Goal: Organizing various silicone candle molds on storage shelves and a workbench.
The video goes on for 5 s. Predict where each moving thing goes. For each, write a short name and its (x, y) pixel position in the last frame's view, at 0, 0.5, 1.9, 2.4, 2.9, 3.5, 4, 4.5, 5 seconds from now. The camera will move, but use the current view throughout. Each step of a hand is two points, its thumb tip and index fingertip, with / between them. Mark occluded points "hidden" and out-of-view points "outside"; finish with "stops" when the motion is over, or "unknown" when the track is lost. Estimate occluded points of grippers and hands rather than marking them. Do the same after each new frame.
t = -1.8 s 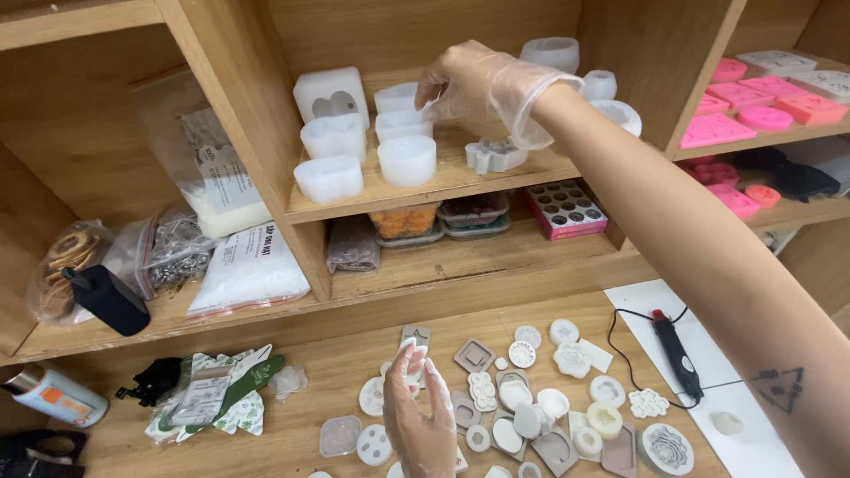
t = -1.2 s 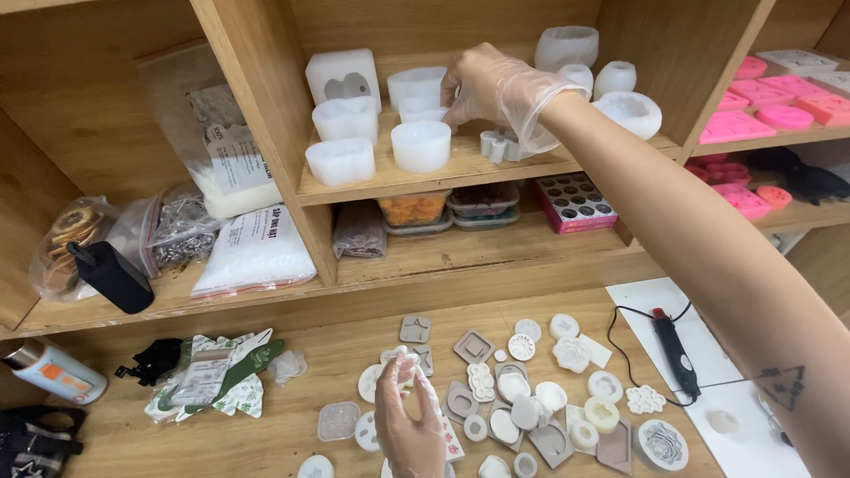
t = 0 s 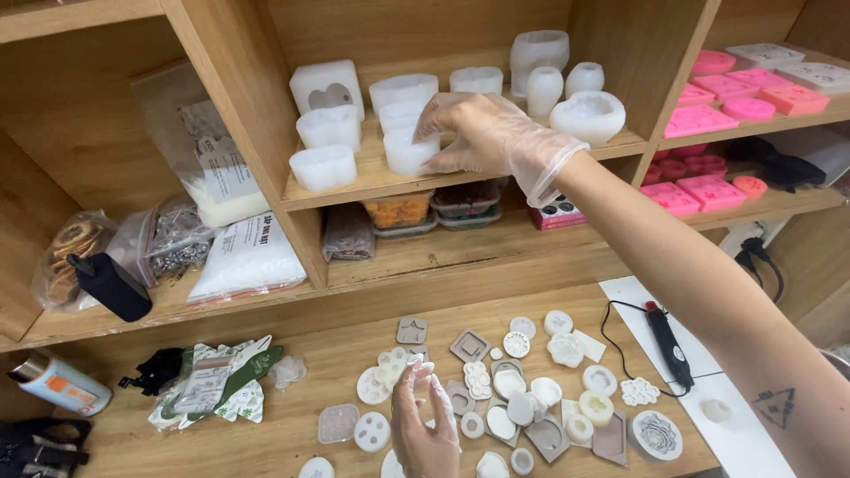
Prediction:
left hand: (435, 387)/(415, 363) (436, 403)/(416, 380) (494, 419)/(483, 392) (581, 462)/(581, 445) (592, 446)/(589, 437) (675, 432)/(662, 408) outside (824, 398)/(829, 372) (579, 322)/(575, 296)
right hand: (430, 164)/(423, 134) (494, 89)/(482, 70) (529, 267)/(527, 231) outside (602, 452)/(602, 430) (702, 438)/(702, 418) outside outside (639, 132)/(636, 110)

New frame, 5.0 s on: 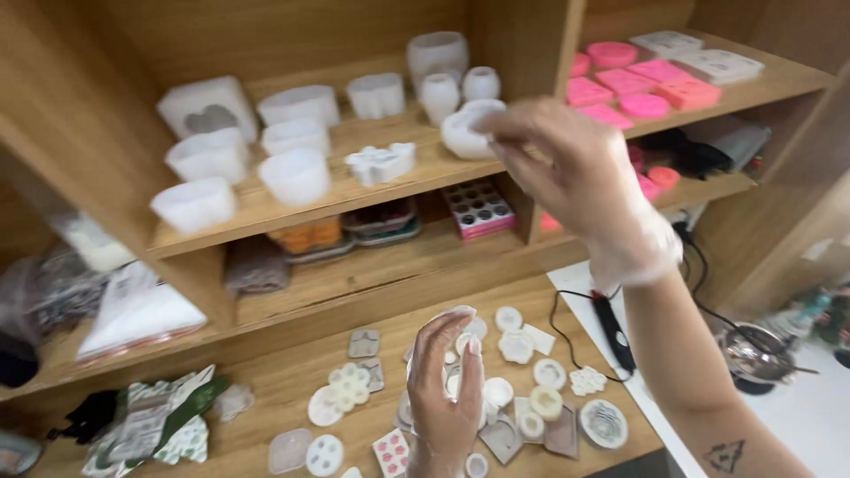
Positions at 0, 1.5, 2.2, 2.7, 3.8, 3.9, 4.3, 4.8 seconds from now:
left hand: (473, 345)/(466, 319) (384, 382)/(379, 361) (363, 395)/(358, 373) (353, 401)/(348, 379) (409, 470)/(409, 455) (411, 477)/(408, 462) outside outside
right hand: (498, 150)/(489, 130) (390, 119)/(365, 98) (332, 102)/(314, 68) (338, 101)/(326, 79) (446, 440)/(443, 433) (444, 437)/(440, 431) (437, 461)/(431, 457) outside

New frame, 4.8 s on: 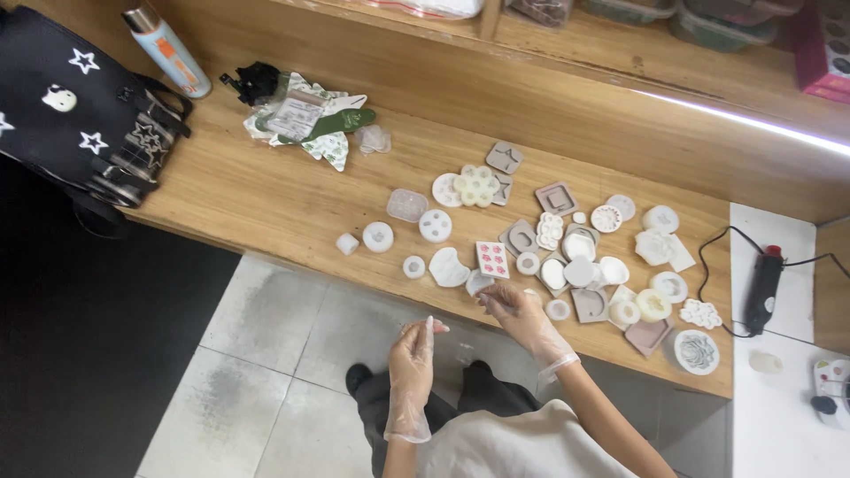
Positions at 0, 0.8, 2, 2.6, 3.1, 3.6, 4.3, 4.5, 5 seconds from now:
left hand: (428, 322)/(442, 332) (383, 281)/(386, 271) (252, 204)/(251, 192) unknown
right hand: (488, 301)/(481, 294) (413, 290)/(419, 280) (197, 150)/(197, 142) unknown

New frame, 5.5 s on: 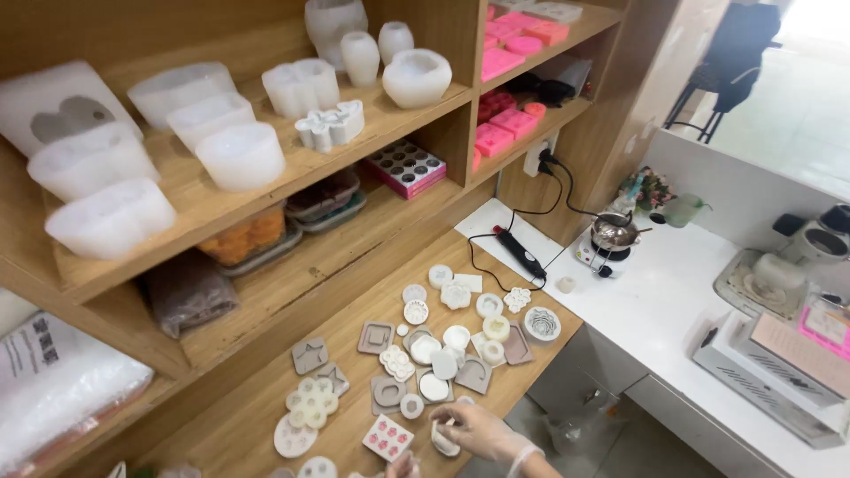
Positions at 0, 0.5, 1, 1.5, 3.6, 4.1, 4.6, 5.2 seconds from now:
small narrow cylindrical mold: (465, 402) (465, 402) (459, 404) (454, 404) (528, 2) (497, 20) (523, 12) (523, 12)
right hand: (440, 429)/(434, 416) (461, 426)/(459, 403) (461, 430)/(459, 407) (471, 426)/(474, 408) (540, 3)/outside (510, 22)/(495, 10) outside (479, 349)/(472, 354)

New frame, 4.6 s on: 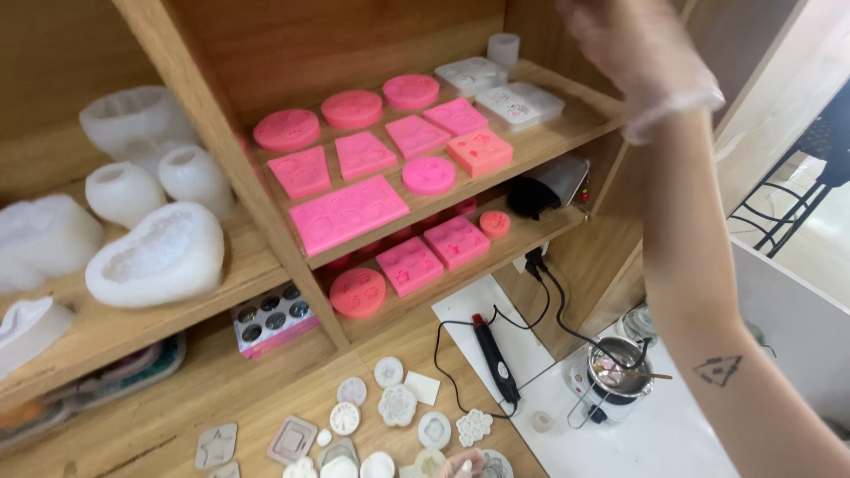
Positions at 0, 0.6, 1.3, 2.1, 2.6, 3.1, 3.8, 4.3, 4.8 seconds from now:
wide white cylindrical mold: outside outside outside (300, 477) (558, 322) (592, 39) (566, 45) (584, 30) hidden
left hand: (452, 463)/(460, 449) outside outside outside (543, 364)/(545, 315) (630, 298)/(623, 252) (595, 311)/(586, 265) (570, 320)/(562, 281) (526, 380)/(519, 343)
right hand: (565, 13)/outside outside outside outside/(295, 452) (562, 355)/(579, 329) (601, 55)/(606, 26) (573, 54)/(574, 30) (603, 18)/outside unknown

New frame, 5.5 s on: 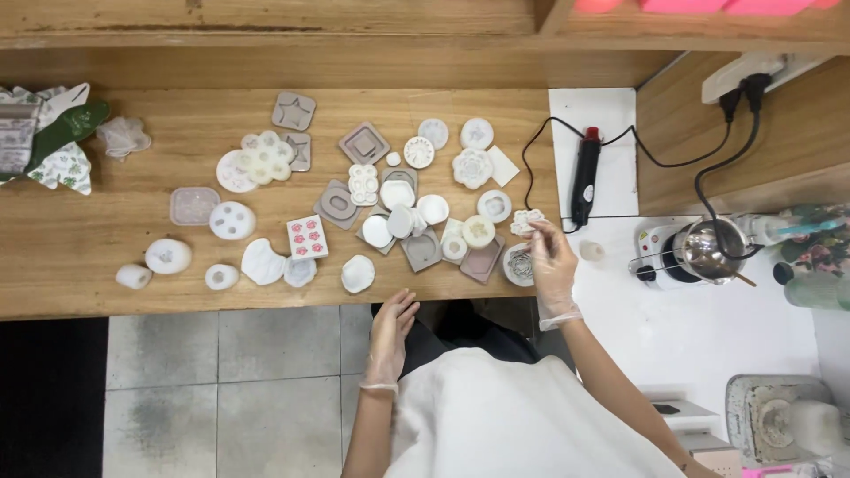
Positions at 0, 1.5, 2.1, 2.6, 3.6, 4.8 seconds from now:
white cylindrical mold with round hole: (222, 276) (197, 254) (314, 282) (385, 259) (622, 210) outside
small white cylindrical mold: (133, 276) (133, 276) (133, 276) (138, 268) (576, 168) (838, 106)
left hand: (399, 305)/(405, 291) (220, 252)/(199, 249) (259, 264)/(281, 278) (154, 266)/(132, 260) (574, 186)/(572, 134) (790, 93)/(800, 56)
right hand: (535, 234)/(530, 223) (326, 260)/(325, 245) (317, 301)/(323, 274) (375, 277)/(399, 257) (587, 220)/(658, 198) (819, 189)/outside

